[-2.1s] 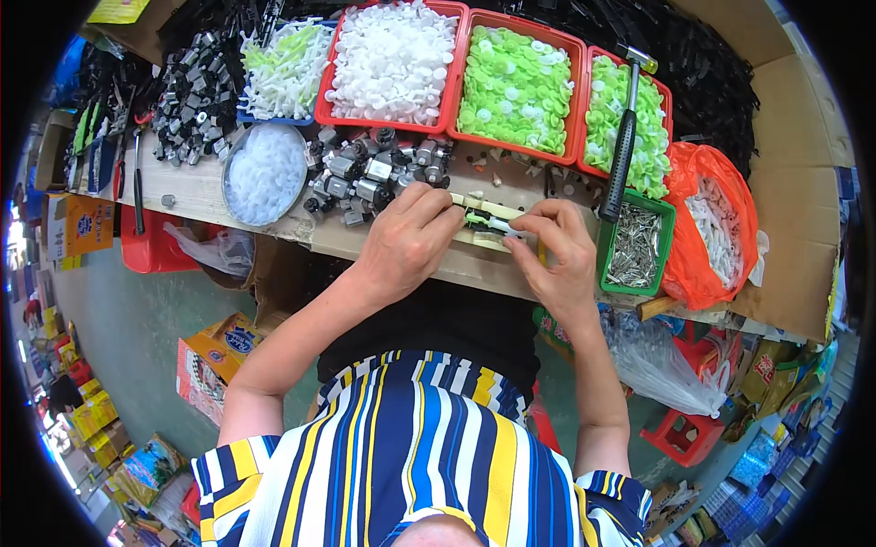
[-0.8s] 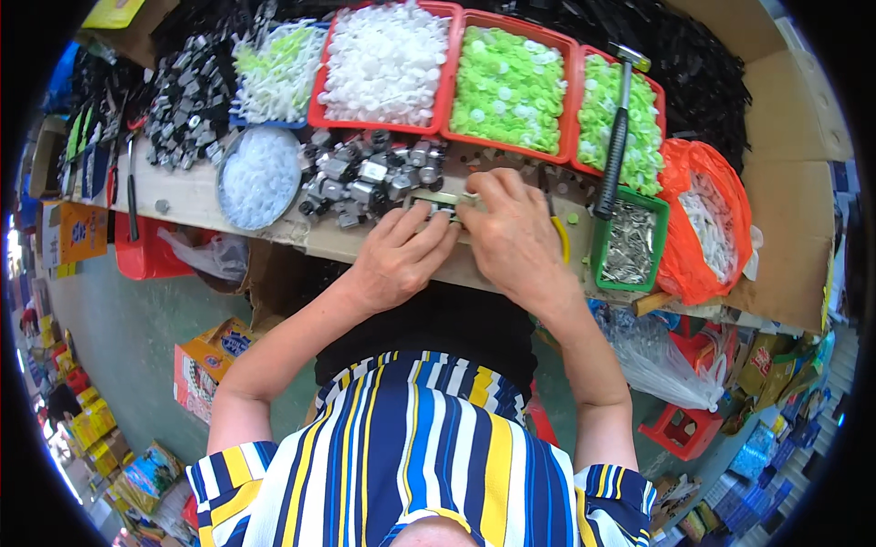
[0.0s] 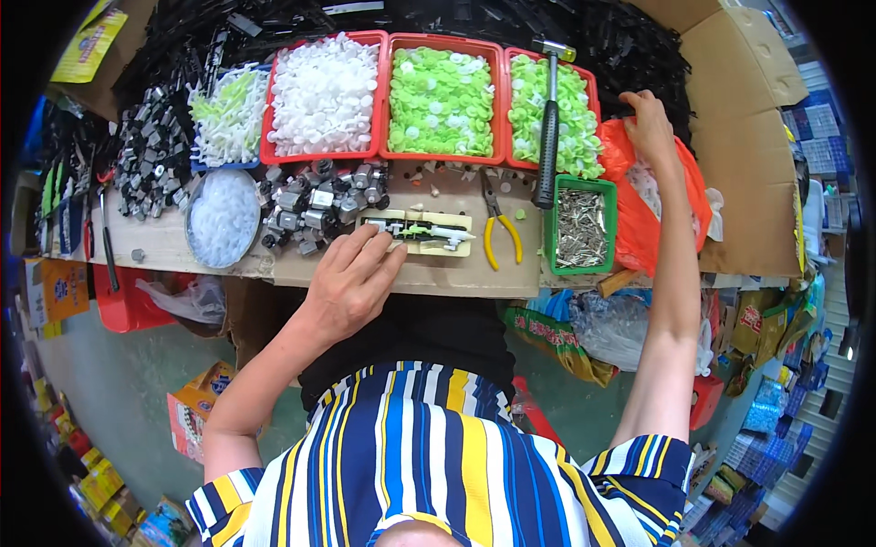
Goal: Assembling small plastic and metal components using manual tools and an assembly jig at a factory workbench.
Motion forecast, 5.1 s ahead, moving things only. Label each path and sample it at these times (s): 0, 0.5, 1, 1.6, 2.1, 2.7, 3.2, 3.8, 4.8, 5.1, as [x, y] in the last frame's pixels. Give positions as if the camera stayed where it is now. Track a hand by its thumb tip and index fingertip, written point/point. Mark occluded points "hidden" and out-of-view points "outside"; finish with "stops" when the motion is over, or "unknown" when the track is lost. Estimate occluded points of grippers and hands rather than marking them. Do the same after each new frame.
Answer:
black-handled hammer: [549, 126] [549, 126] [549, 126] [549, 126] [549, 126] [549, 126] [549, 126] [549, 126] [562, 121] [602, 101]
black plastic cover: hidden hidden hidden [428, 250] [371, 333] [399, 350] [374, 234] [377, 232] [393, 246] [393, 246]
left hand: [387, 267]/[401, 250] [387, 261]/[396, 245] [329, 243]/[336, 224] [412, 245]/[412, 203] [413, 264]/[424, 245] [435, 273]/[451, 260] [347, 265]/[349, 250] [375, 264]/[375, 247] [414, 254]/[423, 228] [410, 253]/[419, 228]
right hand: [629, 116]/[624, 96] [616, 99]/[614, 86] [619, 93]/[622, 89] [481, 238]/[474, 239] [481, 309]/[455, 295] [469, 345]/[450, 315] [439, 245]/[439, 219] [438, 244]/[438, 219] [551, 106]/[575, 109] [599, 107]/[603, 105]

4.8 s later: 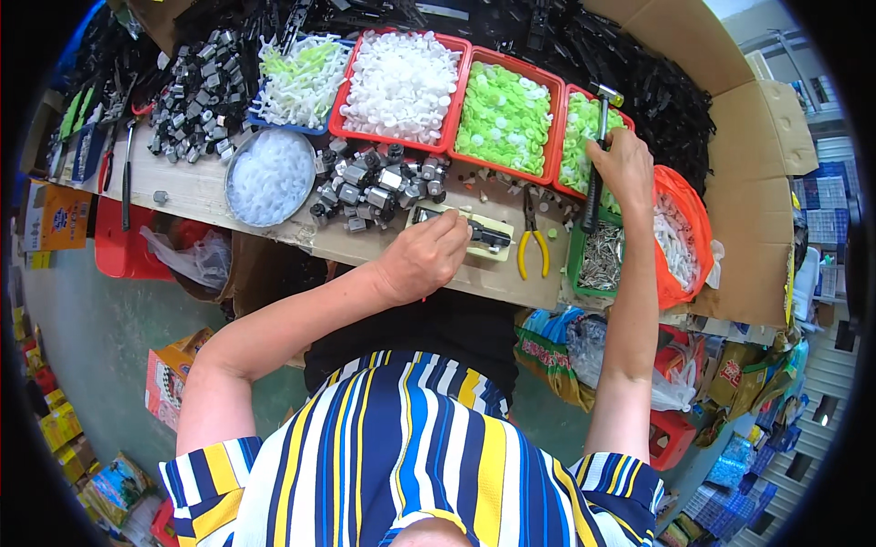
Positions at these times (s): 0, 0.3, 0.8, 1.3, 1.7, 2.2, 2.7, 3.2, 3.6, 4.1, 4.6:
black-handled hammer: [598, 157] [639, 147] [542, 267] [554, 243] [523, 249] [475, 220] [521, 211] [529, 223] [535, 247] [628, 214] [651, 216]
black plastic cover: [474, 232] [474, 232] [474, 232] [474, 232] [474, 232] [474, 232] [474, 232] [474, 232] [474, 232] [474, 232] [499, 205]
left hand: [451, 251]/[465, 229] [448, 250]/[461, 228] [446, 250]/[461, 228] [448, 253]/[462, 228] [448, 274]/[466, 243] [452, 278]/[462, 244] [429, 277]/[441, 257] [430, 265]/[440, 241] [453, 259]/[463, 229] [448, 243]/[466, 220] [470, 224]/[485, 185]
right hand: [592, 142]/[611, 148] [636, 152]/[638, 150] [536, 270]/[542, 266] [536, 256]/[551, 249] [515, 253]/[533, 248] [472, 232]/[493, 229] [502, 224]/[523, 226] [510, 243]/[529, 247] [534, 262]/[551, 266] [611, 216]/[619, 217] [650, 205]/[662, 191]

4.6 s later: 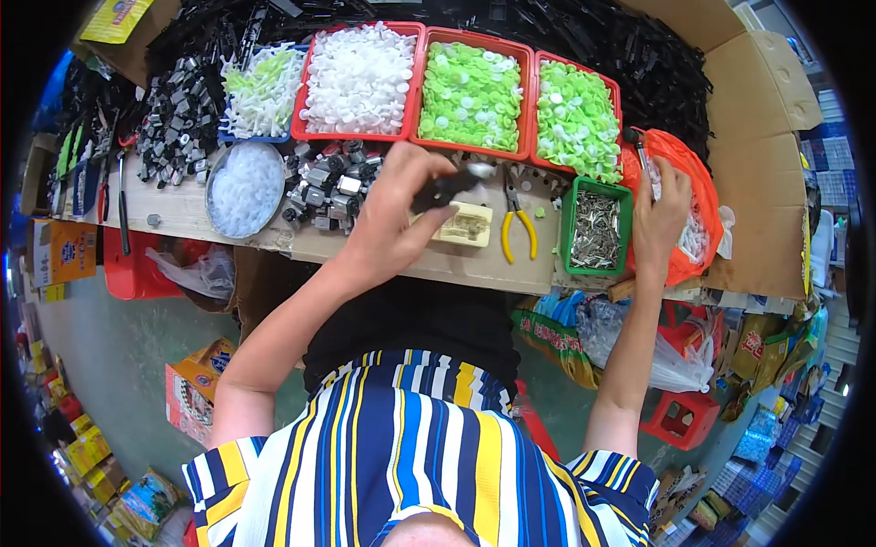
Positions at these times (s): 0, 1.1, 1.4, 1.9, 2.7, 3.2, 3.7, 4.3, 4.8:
black-handled hammer: [649, 185] [653, 205] stops
yellow-handled pliers: [516, 215] [524, 228] [470, 228] [464, 251] [465, 253] [465, 280] [453, 302] [489, 203] [465, 191]
black casing half with motor and gears: [449, 187] [387, 214] [413, 243] [425, 271] [402, 242] [415, 260] [386, 318] hidden hidden
black plastic cover: [446, 189] [392, 212] [421, 240] [428, 268] [412, 240] [421, 258] [399, 315] hidden hidden
left hand: [443, 212]/[451, 169] [338, 129]/[366, 167] [376, 152]/[400, 194] [393, 165]/[399, 214] [408, 249]/[417, 251] [429, 270]/[416, 258] [393, 275]/[394, 336] [331, 304]/[327, 286] [385, 290]/[381, 275]
right hand: [647, 173]/[659, 157] [513, 246]/[512, 241] [444, 278]/[450, 248] [437, 292]/[447, 268] [494, 271]/[481, 253] [491, 298]/[486, 283] [488, 316]/[480, 303] [511, 228]/[505, 205] [523, 59]/[532, 40]

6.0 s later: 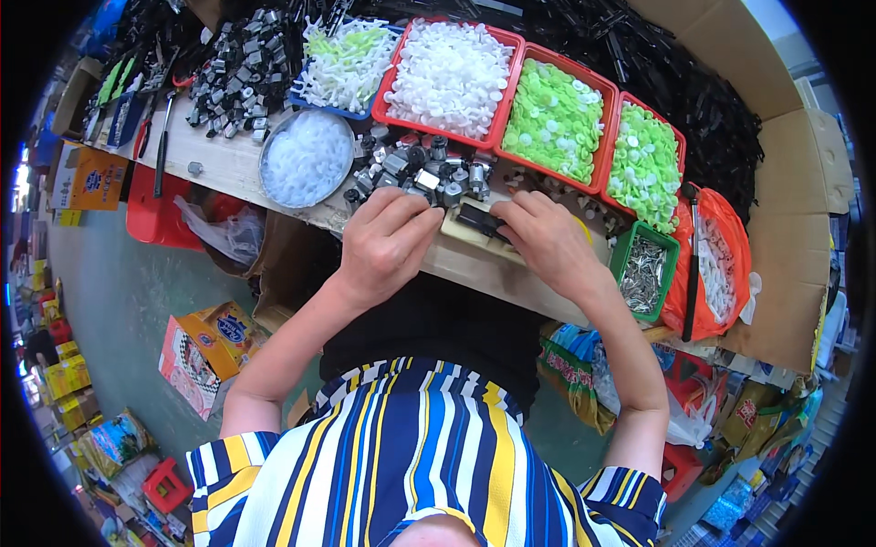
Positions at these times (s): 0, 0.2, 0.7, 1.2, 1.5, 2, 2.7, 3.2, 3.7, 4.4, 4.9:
small silver motor: hidden hidden hidden hidden [447, 192] [497, 202] [485, 217] [470, 219] stops
left hand: [429, 225]/[437, 215] [430, 226]/[438, 214] [423, 217]/[435, 203] [427, 214]/[437, 202] [426, 216]/[436, 201] [433, 217]/[442, 200] [444, 219]/[442, 207] [434, 233]/[437, 221] [440, 239]/[443, 230] [449, 238]/[463, 220] [447, 251]/[462, 222]
right hand: [509, 234]/[501, 214] [510, 236]/[500, 217] [505, 226]/[502, 211] [491, 197]/[490, 183] [464, 214]/[464, 195] [490, 206]/[506, 187] [489, 231]/[496, 212] [477, 235]/[482, 215] [473, 231]/[484, 215] [507, 246]/[510, 235] [506, 249]/[506, 234]

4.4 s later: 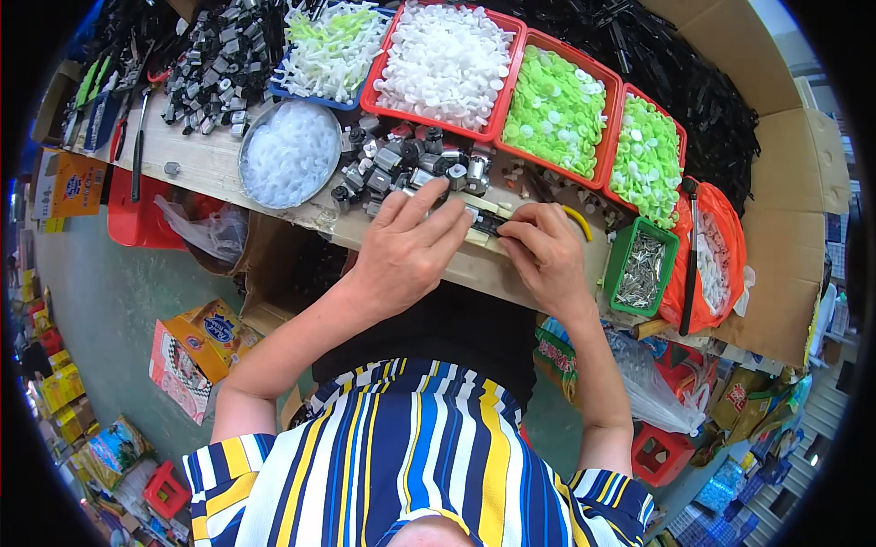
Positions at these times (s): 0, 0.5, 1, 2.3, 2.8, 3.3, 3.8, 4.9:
white plastic gear: hidden hidden hidden [505, 257] [499, 260] [487, 226] [483, 221] [481, 222]
small metal pin: hidden hidden hidden [514, 256] [502, 263] [489, 226] hidden hidden
left hand: [446, 235]/[460, 216] [442, 247]/[459, 217] [432, 89]/[430, 81] [491, 255]/[490, 248] [493, 265]/[502, 242] [468, 251]/[473, 220] [459, 257]/[479, 228] [544, 146]/[548, 144]
right hand: [506, 242]/[509, 231] [505, 245]/[505, 230] [643, 272]/[649, 267] [518, 256]/[519, 248] [505, 268]/[512, 260] [500, 229]/[505, 220] [498, 225]/[502, 215] [636, 274]/[641, 271]

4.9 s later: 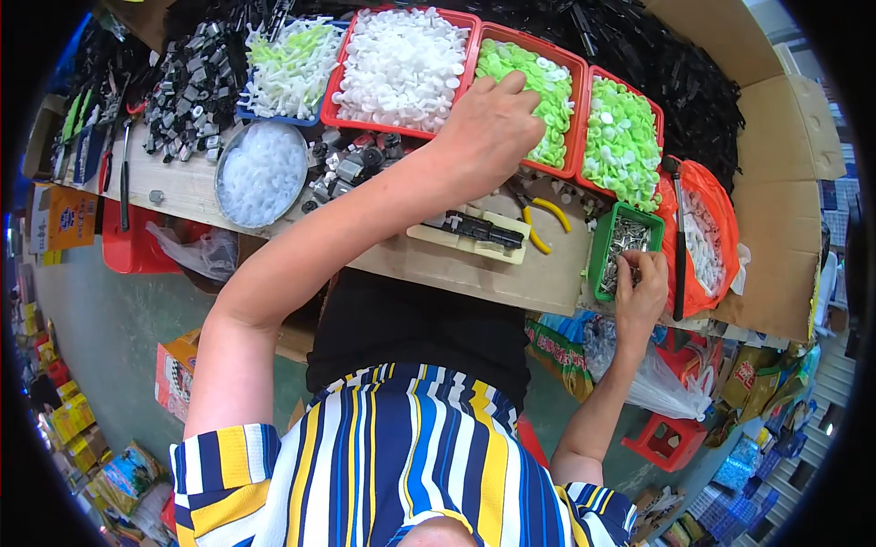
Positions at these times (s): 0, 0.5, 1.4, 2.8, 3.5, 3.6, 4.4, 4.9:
small pale plastic gear: hidden hidden [523, 192] [492, 226] [458, 259] [444, 264] [386, 286] [418, 285]
small metal pin: hidden [628, 247] [530, 192] hidden hidden hidden hidden hidden
left hand: [512, 139]/[516, 136] [536, 135]/[530, 128] [516, 186]/[515, 189] [484, 238]/[490, 232] [451, 271]/[461, 261] [439, 276]/[450, 266] [384, 301]/[396, 292] [411, 299]/[423, 290]
right hand: [624, 262]/[629, 259] [628, 254]/[631, 251] [532, 199]/[542, 189] [509, 221]/[506, 217] [526, 267]/[524, 239] [628, 485]/[596, 433] outside outside

